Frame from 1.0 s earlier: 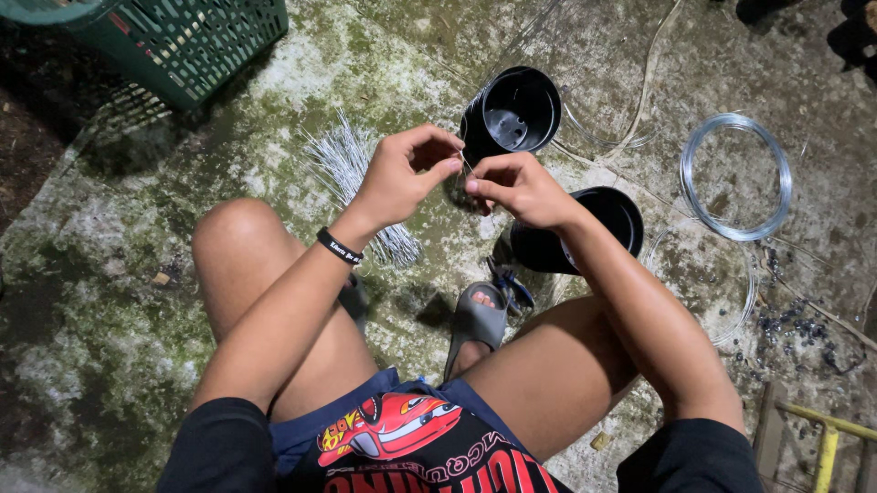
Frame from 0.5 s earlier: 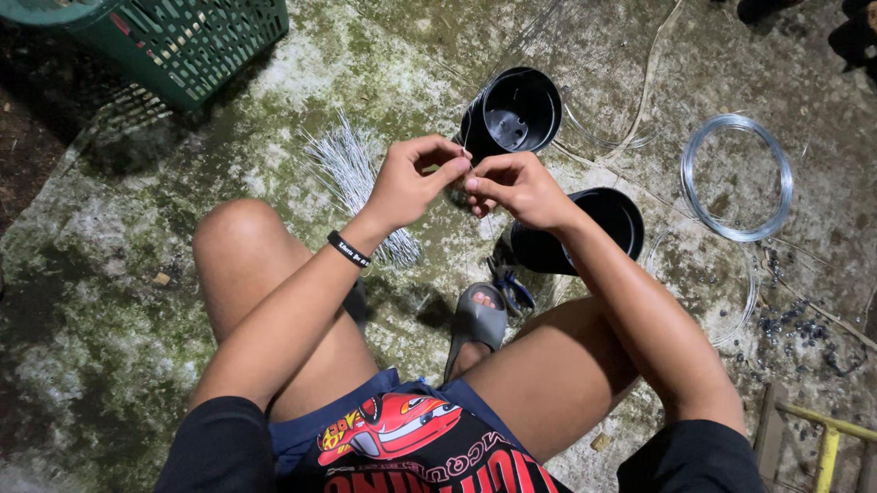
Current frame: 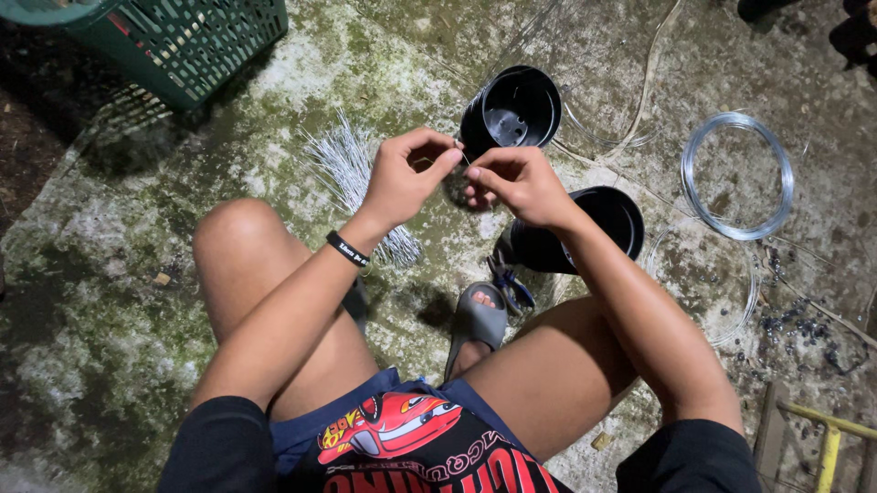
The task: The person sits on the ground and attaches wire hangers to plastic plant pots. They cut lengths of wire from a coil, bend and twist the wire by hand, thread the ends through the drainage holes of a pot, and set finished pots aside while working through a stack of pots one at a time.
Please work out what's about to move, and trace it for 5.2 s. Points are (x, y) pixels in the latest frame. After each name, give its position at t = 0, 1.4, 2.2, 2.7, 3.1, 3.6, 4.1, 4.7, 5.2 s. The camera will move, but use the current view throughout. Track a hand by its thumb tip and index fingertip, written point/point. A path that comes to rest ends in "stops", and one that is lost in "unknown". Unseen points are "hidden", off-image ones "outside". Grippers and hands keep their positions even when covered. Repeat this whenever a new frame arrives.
thin wire hanger: (465, 157) (476, 161) (492, 157) (457, 157) (448, 151) (449, 157) (454, 150) (462, 153) (531, 154)
left hand: (457, 155)/(456, 150) (471, 177)/(471, 167) (468, 181)/(469, 163) (445, 145)/(452, 131) (403, 103)/(410, 110) (344, 87)/(351, 92) (341, 83)/(348, 90) (331, 65)/(338, 66) (425, 65)/(437, 31)
right hand: (475, 174)/(467, 179) (479, 165)/(480, 165) (512, 147)/(514, 153) (472, 180)/(472, 172) (482, 187)/(478, 173) (541, 149)/(548, 142) (567, 143)/(566, 133) (538, 200)/(536, 201) (604, 218)/(601, 214)

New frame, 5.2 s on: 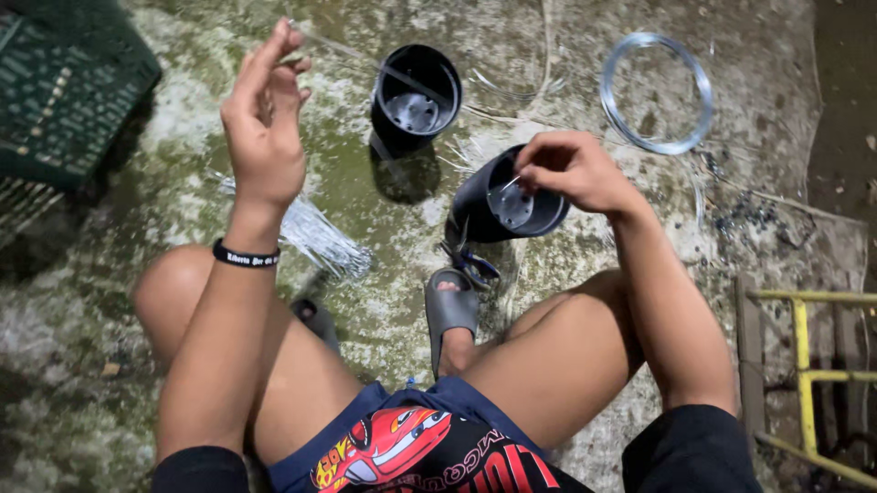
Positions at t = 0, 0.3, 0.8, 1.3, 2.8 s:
thin wire hanger: (432, 134) (582, 154) (626, 161) (622, 144) (522, 78)
black plastic plant pot: (521, 193) (521, 193) (515, 192) (513, 199) (471, 193)
left hand: (283, 75)/(288, 35) (443, 182)/(448, 170) (483, 227)/(486, 228) (483, 235)/(488, 236) (448, 270)/(455, 252)
right hand: (527, 176)/(524, 172) (633, 164)/(634, 156) (671, 165)/(675, 159) (670, 138)/(675, 131) (581, 59)/(586, 50)

